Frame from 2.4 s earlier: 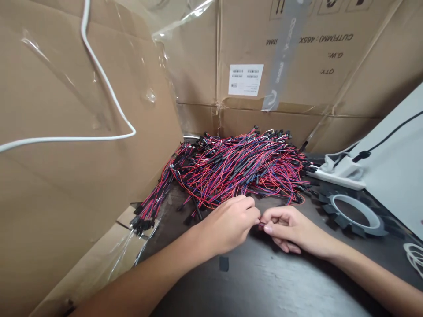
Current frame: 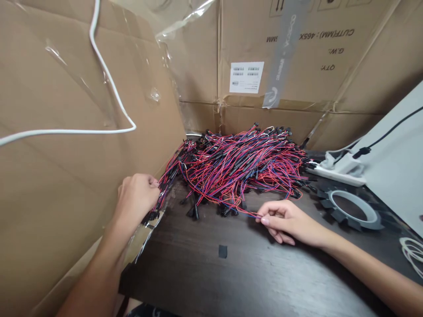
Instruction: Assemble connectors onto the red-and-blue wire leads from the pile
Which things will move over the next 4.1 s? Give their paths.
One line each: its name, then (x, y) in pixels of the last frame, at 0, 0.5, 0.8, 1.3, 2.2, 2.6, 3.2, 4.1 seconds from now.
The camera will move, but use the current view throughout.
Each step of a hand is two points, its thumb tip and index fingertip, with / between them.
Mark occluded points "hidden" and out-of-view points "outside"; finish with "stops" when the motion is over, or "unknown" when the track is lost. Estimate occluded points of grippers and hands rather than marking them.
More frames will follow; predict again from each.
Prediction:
red, blue and black wire harness with connectors: (217, 202) (218, 201) (218, 202) (217, 202) (217, 202) (218, 203) (219, 203) (207, 198)
left hand: (154, 184)/(158, 188) (157, 182)/(158, 190) (155, 178)/(156, 183) (165, 180)/(168, 182) (165, 183)/(167, 188) (171, 180)/(170, 185) (176, 185)/(175, 187) (229, 210)/(233, 211)

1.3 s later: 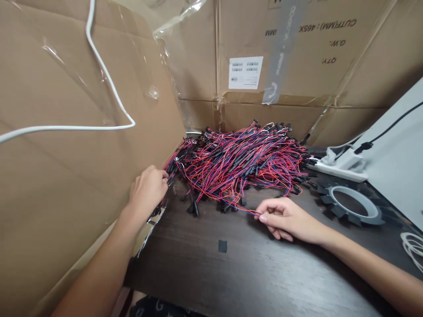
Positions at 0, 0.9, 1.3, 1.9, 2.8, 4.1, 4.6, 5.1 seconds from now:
red, blue and black wire harness with connectors: (217, 199) (217, 199) (217, 199) (219, 199) (207, 194) (214, 199) (213, 208) (211, 203)
left hand: (166, 178)/(169, 180) (166, 181)/(168, 185) (171, 178)/(170, 182) (177, 183)/(175, 184) (228, 206)/(233, 208) (247, 204)/(254, 213) (251, 209)/(255, 220) (250, 211)/(248, 219)
right hand: (255, 218)/(258, 224) (255, 217)/(258, 223) (256, 217)/(258, 224) (255, 218)/(259, 225) (256, 219)/(260, 224) (267, 203)/(259, 207) (259, 212)/(256, 213) (257, 213)/(260, 224)

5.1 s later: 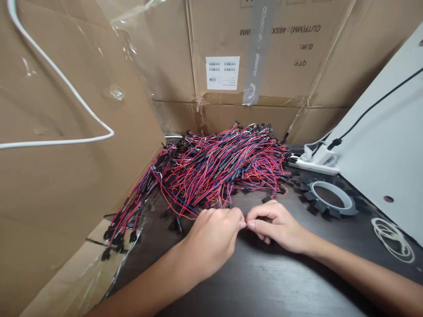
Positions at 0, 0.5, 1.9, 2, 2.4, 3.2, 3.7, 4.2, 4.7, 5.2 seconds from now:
red, blue and black wire harness with connectors: (196, 218) (210, 204) (185, 244) (185, 245) (183, 245) (184, 245) (182, 238) (182, 234) stops
left hand: (239, 221)/(238, 231) (225, 201)/(230, 205) (235, 236)/(245, 242) (234, 237)/(244, 243) (232, 238)/(240, 243) (244, 229)/(244, 238) (239, 223)/(238, 231) (241, 217)/(241, 224) (237, 220)/(241, 228) (231, 225)/(237, 236)
right hand: (246, 224)/(250, 236) (269, 190)/(271, 196) (248, 236)/(253, 242) (248, 237)/(252, 243) (246, 235)/(251, 241) (248, 232)/(250, 232) (251, 221)/(255, 222) (253, 217)/(254, 216) (251, 221)/(253, 226) (249, 225)/(246, 234)

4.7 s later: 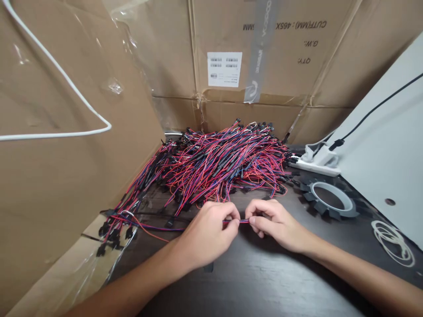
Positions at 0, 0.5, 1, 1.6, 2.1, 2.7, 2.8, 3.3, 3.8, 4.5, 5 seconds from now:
red, blue and black wire harness with connectors: (183, 229) (180, 230) (183, 236) (181, 235) (179, 234) (174, 234) (173, 235) (174, 233) (173, 233) (170, 231) (170, 227)
left hand: (235, 219)/(239, 227) (229, 224)/(234, 236) (225, 232)/(232, 239) (229, 228)/(234, 237) (231, 228)/(237, 235) (225, 231)/(231, 237) (224, 231)/(231, 236) (225, 228)/(232, 234) (229, 228)/(234, 232) (231, 224)/(231, 227) (228, 221)/(230, 225)
right hand: (249, 220)/(251, 225) (247, 225)/(244, 233) (243, 234)/(244, 244) (244, 229)/(248, 240) (245, 229)/(245, 239) (245, 231)/(244, 239) (245, 230)/(245, 240) (242, 231)/(245, 239) (241, 229)/(241, 238) (246, 219)/(249, 235) (246, 216)/(243, 227)

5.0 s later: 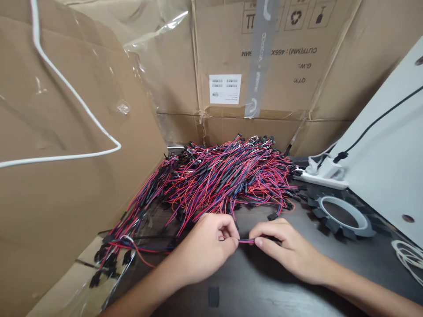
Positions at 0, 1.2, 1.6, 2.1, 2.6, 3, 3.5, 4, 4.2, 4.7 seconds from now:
red, blue and black wire harness with connectors: (174, 251) (170, 268) (178, 270) (181, 266) (182, 266) (180, 268) (179, 269) (189, 272) (189, 267) (193, 257)
left hand: (235, 243)/(238, 248) (237, 278)/(243, 290) (250, 274)/(254, 288) (253, 264)/(250, 277) (247, 259)/(250, 272) (249, 260)/(252, 268) (247, 253)/(249, 266) (260, 259)/(262, 276) (257, 255)/(255, 268) (247, 247)/(248, 255)
right hand: (255, 238)/(252, 250) (255, 267)/(256, 288) (260, 263)/(258, 279) (255, 256)/(256, 265) (255, 251)/(259, 258) (257, 248)/(261, 258) (258, 243)/(263, 250) (251, 247)/(265, 274) (258, 237)/(277, 270) (268, 221)/(284, 255)

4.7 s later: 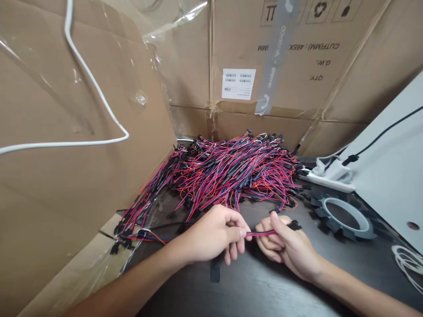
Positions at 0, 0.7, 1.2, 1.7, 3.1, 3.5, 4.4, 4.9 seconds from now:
red, blue and black wire harness with connectors: (198, 238) (197, 237) (200, 239) (203, 237) (203, 252) (203, 247) (207, 240) (212, 234)
left hand: (248, 233)/(248, 240) (240, 231)/(243, 230) (239, 238)/(241, 236) (252, 236)/(250, 244) (251, 246)/(248, 255) (251, 241)/(246, 250) (248, 232)/(241, 243) (240, 231)/(245, 236)
right hand: (269, 212)/(281, 244) (267, 211)/(283, 241) (267, 211)/(283, 241) (266, 219)/(280, 244) (261, 237)/(275, 261) (264, 223)/(279, 249) (267, 214)/(285, 237) (273, 206)/(289, 230)

